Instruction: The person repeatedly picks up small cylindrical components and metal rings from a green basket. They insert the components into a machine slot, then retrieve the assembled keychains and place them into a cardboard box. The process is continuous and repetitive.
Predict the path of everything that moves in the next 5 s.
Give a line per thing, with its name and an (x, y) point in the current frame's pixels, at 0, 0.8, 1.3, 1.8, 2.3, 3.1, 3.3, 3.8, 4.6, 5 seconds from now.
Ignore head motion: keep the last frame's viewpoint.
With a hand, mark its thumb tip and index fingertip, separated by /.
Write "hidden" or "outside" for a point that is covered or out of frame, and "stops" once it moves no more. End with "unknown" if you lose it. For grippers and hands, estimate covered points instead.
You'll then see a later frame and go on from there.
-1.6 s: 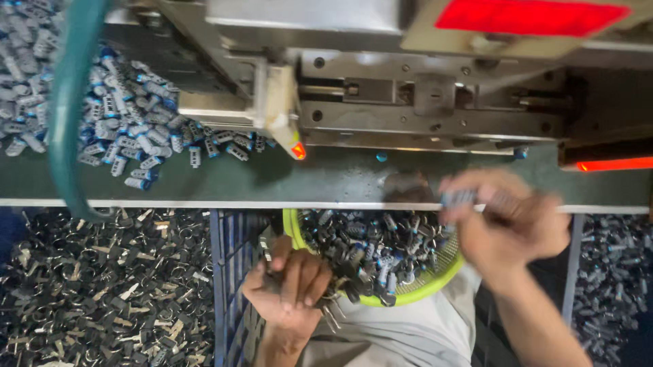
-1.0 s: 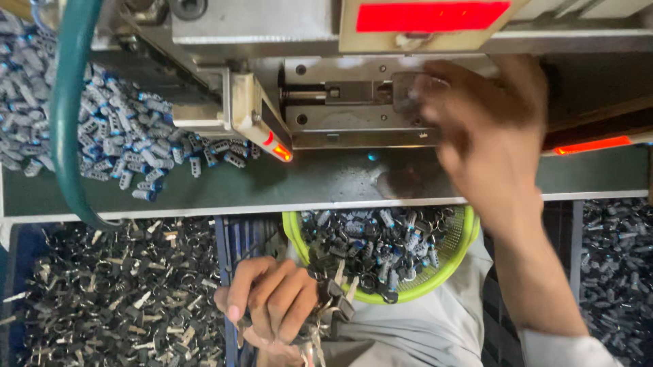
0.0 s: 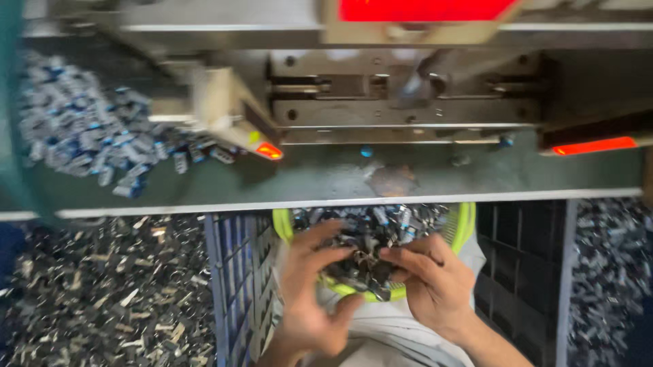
bunch of black-headed keys on rings: (352, 267) (265, 307) outside hidden hidden hidden hidden hidden hidden hidden
grey lock cylinder with blue cap: hidden (463, 146) (455, 118) (449, 91) (442, 65) hidden hidden hidden hidden hidden
grey lock cylinder with blue cap: hidden hidden hidden hidden hidden hidden (400, 239) (464, 215) (418, 86) (418, 86)
left hand: (351, 298)/(335, 263) (214, 272)/(229, 264) outside outside (293, 248)/(287, 245) (379, 246)/(380, 225) (383, 240)/(388, 231) (357, 254)/(356, 247) (341, 247)/(342, 247) (355, 265)/(356, 258)
right hand: (403, 262)/(389, 247) (453, 143)/(490, 145) unknown

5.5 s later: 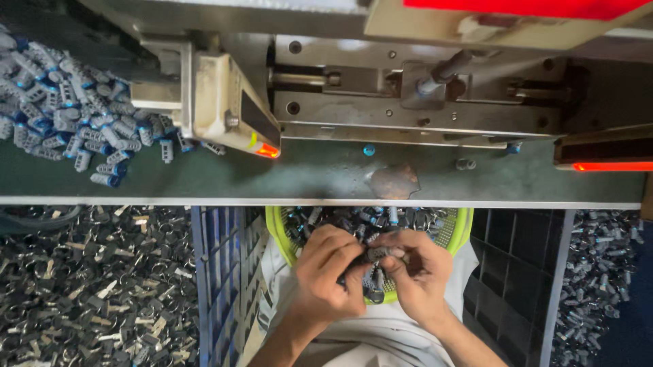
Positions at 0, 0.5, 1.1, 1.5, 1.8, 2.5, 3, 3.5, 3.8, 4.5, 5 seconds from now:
bunch of black-headed keys on rings: (355, 260) (352, 257) (349, 255) (343, 240) (341, 241) (355, 263) (348, 261) (342, 260) (338, 259) (334, 257) (331, 256)
grey lock cylinder with blue cap: (383, 253) (451, 224) (431, 78) (428, 84) (432, 85) (432, 85) hidden hidden hidden hidden hidden
grey lock cylinder with blue cap: hidden hidden hidden hidden hidden (385, 247) (477, 195) (429, 81) (436, 86) (436, 86) hidden
grey lock cylinder with blue cap: hidden hidden hidden hidden hidden hidden hidden hidden hidden (424, 234) (432, 75)
left hand: (361, 260)/(359, 247) (363, 280)/(360, 270) (360, 275)/(361, 258) (357, 262)/(361, 246) (353, 264)/(358, 250) (364, 259)/(363, 252) (336, 287)/(328, 272) (350, 256)/(349, 242) (344, 255)/(346, 244) (337, 274)/(338, 240) (344, 264)/(327, 250)
right hand: (384, 256)/(389, 242) (444, 221)/(465, 224) (448, 79)/(455, 84) (452, 79)/(450, 74) (416, 212)/(407, 200) (390, 246)/(390, 239) (472, 185)/(503, 185) (455, 91)/(453, 96) (369, 256)/(371, 240) (429, 228)/(455, 233) (443, 69)/(454, 69)

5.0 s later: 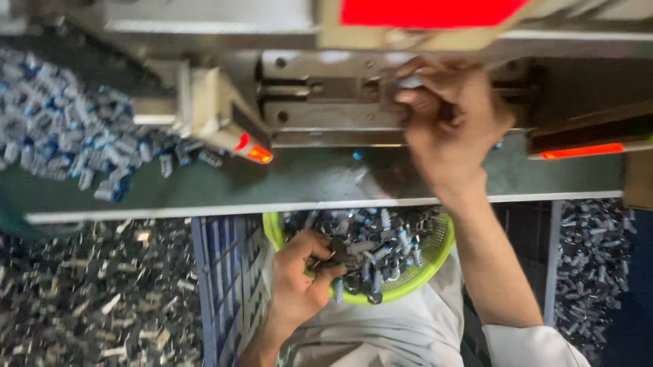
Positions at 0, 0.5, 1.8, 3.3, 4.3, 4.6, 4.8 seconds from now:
bunch of black-headed keys on rings: (329, 260) (331, 257) (351, 256) (348, 273) (293, 259) (306, 262) (315, 262)
grey lock cylinder with blue cap: hidden hidden hidden (391, 255) (419, 86) stops
left hand: (341, 267)/(324, 255) (350, 269)/(342, 242) (359, 267)/(355, 243) (359, 274)/(359, 263) (285, 243)/(284, 237) (295, 256)/(292, 246) (327, 273)/(318, 250)
right hand: (419, 76)/(428, 75) (385, 242)/(376, 234) (434, 104)/(444, 93) (397, 246)/(414, 242) (405, 197)/(398, 173) (356, 255)/(341, 246) (365, 251)/(355, 250)

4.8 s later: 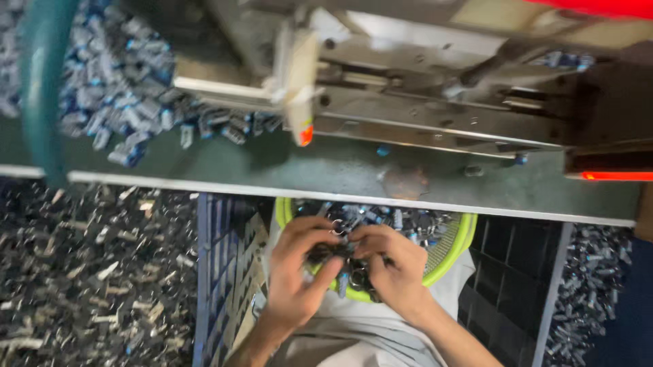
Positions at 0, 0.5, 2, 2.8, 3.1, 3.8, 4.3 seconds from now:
bunch of black-headed keys on rings: (324, 254) (305, 256) (307, 274) (313, 281) (316, 275) (321, 263) (346, 267)
grey lock cylinder with blue cap: (354, 247) (411, 223) (457, 90) hidden hidden hidden hidden
grey lock cylinder with blue cap: hidden hidden (334, 272) (480, 160) (471, 77) (451, 92) (451, 92)
grey lock cylinder with blue cap: hidden hidden hidden hidden hidden (364, 254) (378, 255)
left hand: (335, 266)/(329, 243) (323, 258)/(319, 252) (321, 280)/(315, 269) (335, 283)/(319, 258) (333, 258)/(333, 230) (339, 264)/(336, 245) (349, 266)/(345, 254)
right hand: (372, 249)/(364, 247) (415, 217)/(434, 221) (346, 272)/(335, 263) (481, 149)/(515, 161) (472, 77)/(493, 88) (372, 261)/(386, 236) (375, 260)/(398, 251)

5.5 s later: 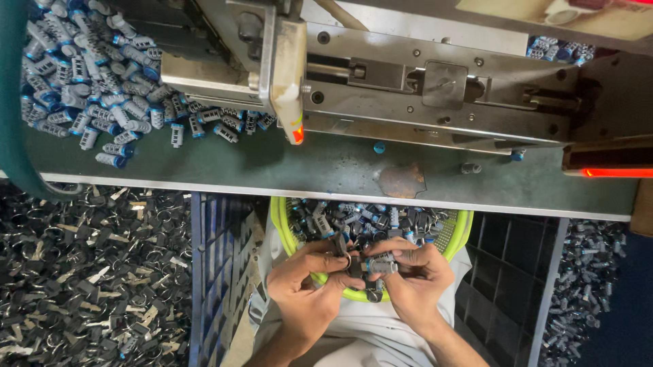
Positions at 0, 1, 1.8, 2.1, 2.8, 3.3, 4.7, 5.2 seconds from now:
bunch of black-headed keys on rings: (345, 260) (335, 260) (338, 257) (343, 259) (353, 265) hidden (325, 255) (336, 264)
grey lock cylinder with blue cap: (381, 265) (462, 76) (450, 84) (450, 84) hidden hidden hidden hidden
grey lock cylinder with blue cap: hidden hidden (370, 252) (372, 246) (389, 258) (377, 286) (446, 86) (446, 86)
left hand: (353, 268)/(343, 261) (336, 260)/(331, 244) (347, 265)/(347, 254) (344, 270)/(356, 257) (374, 286)/(369, 258) (364, 280)/(364, 280) (345, 249)/(338, 237) (347, 265)/(357, 257)
right hand: (384, 257)/(403, 256) (471, 68)/(481, 75) (377, 260)/(392, 253) (372, 249)/(390, 239) (385, 270)/(398, 246) (376, 288)/(392, 274) (358, 265)/(378, 235) (375, 259)/(385, 242)

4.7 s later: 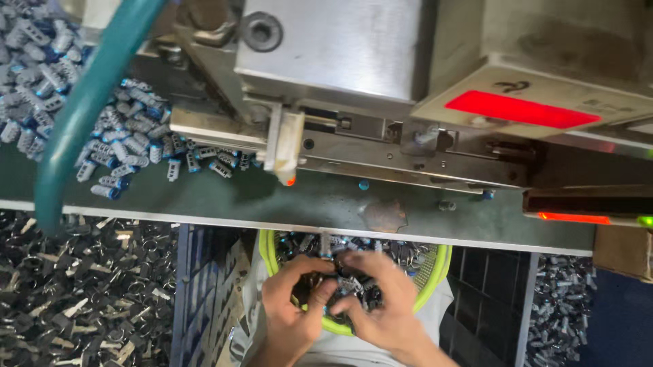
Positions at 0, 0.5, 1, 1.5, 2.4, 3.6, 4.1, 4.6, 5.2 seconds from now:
bunch of black-headed keys on rings: (311, 287) (321, 297) (326, 310) (320, 300) (312, 307) hidden hidden hidden hidden
grey lock cylinder with blue cap: hidden (358, 284) (456, 202) (421, 134) (420, 135) hidden hidden hidden hidden
grey lock cylinder with blue cap: hidden hidden hidden hidden (346, 291) (363, 314) (361, 332) (374, 304) (462, 278)
left hand: (331, 282)/(324, 269) (333, 299)/(342, 290) (353, 312)/(347, 301) (340, 299)/(335, 292) (331, 305)/(327, 295) (355, 321)/(358, 304) (368, 327)/(369, 316) (352, 309)/(353, 286) (323, 288)/(333, 272)
right hand: (343, 298)/(362, 269) (360, 292)/(370, 275) (447, 200)/(481, 206) (446, 149)/(436, 144) (351, 295)/(361, 282) (368, 304)/(370, 286) (352, 321)/(350, 308) (377, 300)/(374, 288) (465, 280)/(463, 272)

